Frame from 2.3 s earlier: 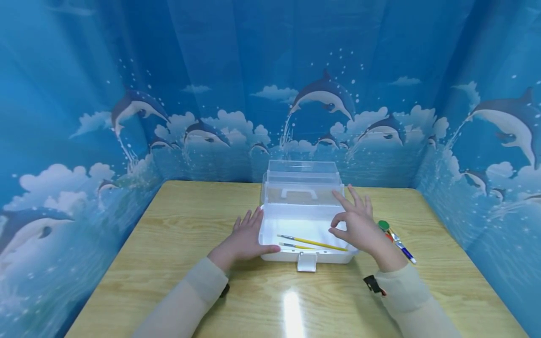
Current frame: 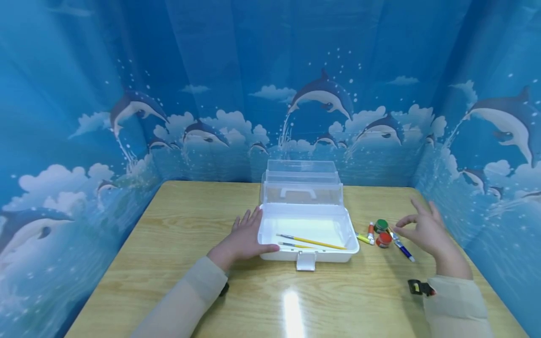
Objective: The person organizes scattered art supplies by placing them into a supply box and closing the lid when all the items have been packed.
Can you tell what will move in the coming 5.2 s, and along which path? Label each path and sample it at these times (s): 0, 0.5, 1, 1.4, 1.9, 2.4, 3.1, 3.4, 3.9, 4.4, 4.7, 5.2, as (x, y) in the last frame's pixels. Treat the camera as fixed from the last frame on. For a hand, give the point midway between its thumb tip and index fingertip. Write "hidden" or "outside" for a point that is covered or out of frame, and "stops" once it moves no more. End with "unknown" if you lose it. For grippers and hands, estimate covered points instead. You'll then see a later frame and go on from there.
purple paint tube: (404, 250) (404, 250) (404, 250) (403, 251) (402, 251) (400, 243) (399, 232) (395, 224) (385, 214) (372, 204) (364, 200) (350, 196)
right hand: (394, 231) (402, 243) (404, 249) (404, 253) (403, 255) (405, 251) (403, 241) (398, 235) (387, 224) (374, 212) (367, 208) (353, 203)

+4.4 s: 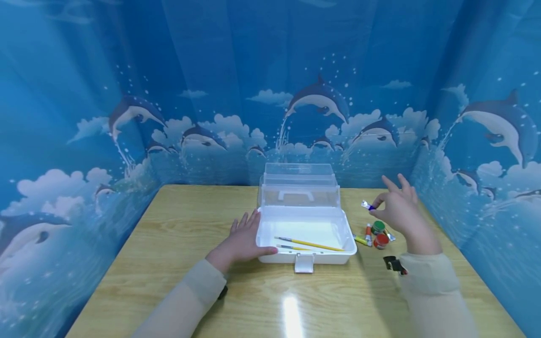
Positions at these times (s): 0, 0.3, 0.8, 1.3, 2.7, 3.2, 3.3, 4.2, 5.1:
purple paint tube: (369, 206) (361, 202) (347, 198) (330, 196) (323, 211) (323, 213) stops
right hand: (371, 213) (364, 209) (350, 205) (333, 202) (325, 215) (327, 216) (328, 216) (338, 210) (360, 219)

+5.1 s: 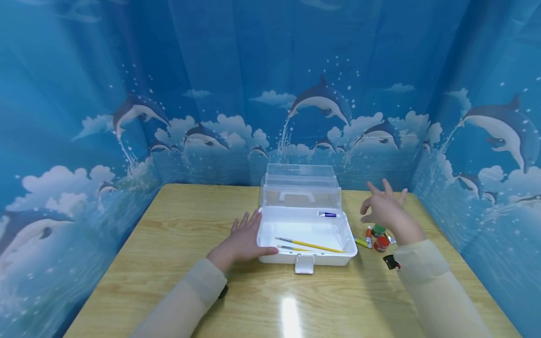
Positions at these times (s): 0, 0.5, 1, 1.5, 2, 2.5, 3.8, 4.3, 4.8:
lemon yellow paint tube: (363, 243) (363, 243) (363, 243) (363, 243) hidden hidden (358, 216) (350, 208) (333, 202)
right hand: (361, 221) (362, 230) (359, 239) (359, 243) (358, 244) (359, 242) (361, 223) (353, 216) (338, 211)

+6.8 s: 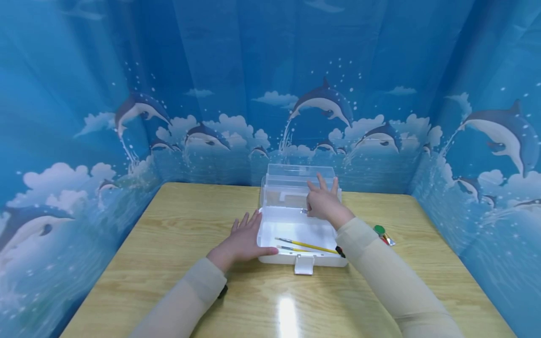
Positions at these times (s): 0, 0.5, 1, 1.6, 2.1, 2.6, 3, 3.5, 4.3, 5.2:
right hand: (309, 217) (310, 217) (313, 214) (326, 212) (341, 214) (356, 216) (364, 220) (377, 228) (387, 236) (385, 238)

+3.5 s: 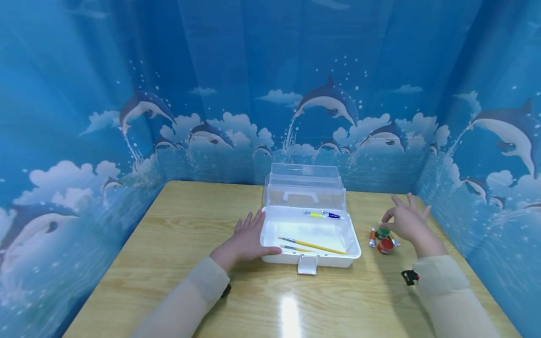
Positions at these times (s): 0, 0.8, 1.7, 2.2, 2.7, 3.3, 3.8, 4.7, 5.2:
ochre paint tube: (395, 241) (395, 241) hidden hidden hidden (396, 227) (395, 216) (380, 201) (364, 195)
right hand: (382, 229) (392, 236) (390, 239) (391, 241) (393, 241) (400, 234) (398, 224) (383, 209) (366, 202)

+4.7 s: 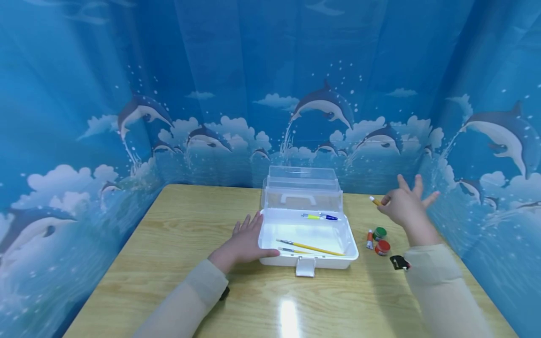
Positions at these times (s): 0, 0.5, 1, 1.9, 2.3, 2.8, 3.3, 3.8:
ochre paint tube: (376, 202) (360, 196) (346, 194) (320, 195) (308, 198) (298, 203) (293, 207) hidden
right hand: (380, 210) (363, 203) (349, 201) (322, 201) (310, 204) (302, 210) (297, 213) unknown

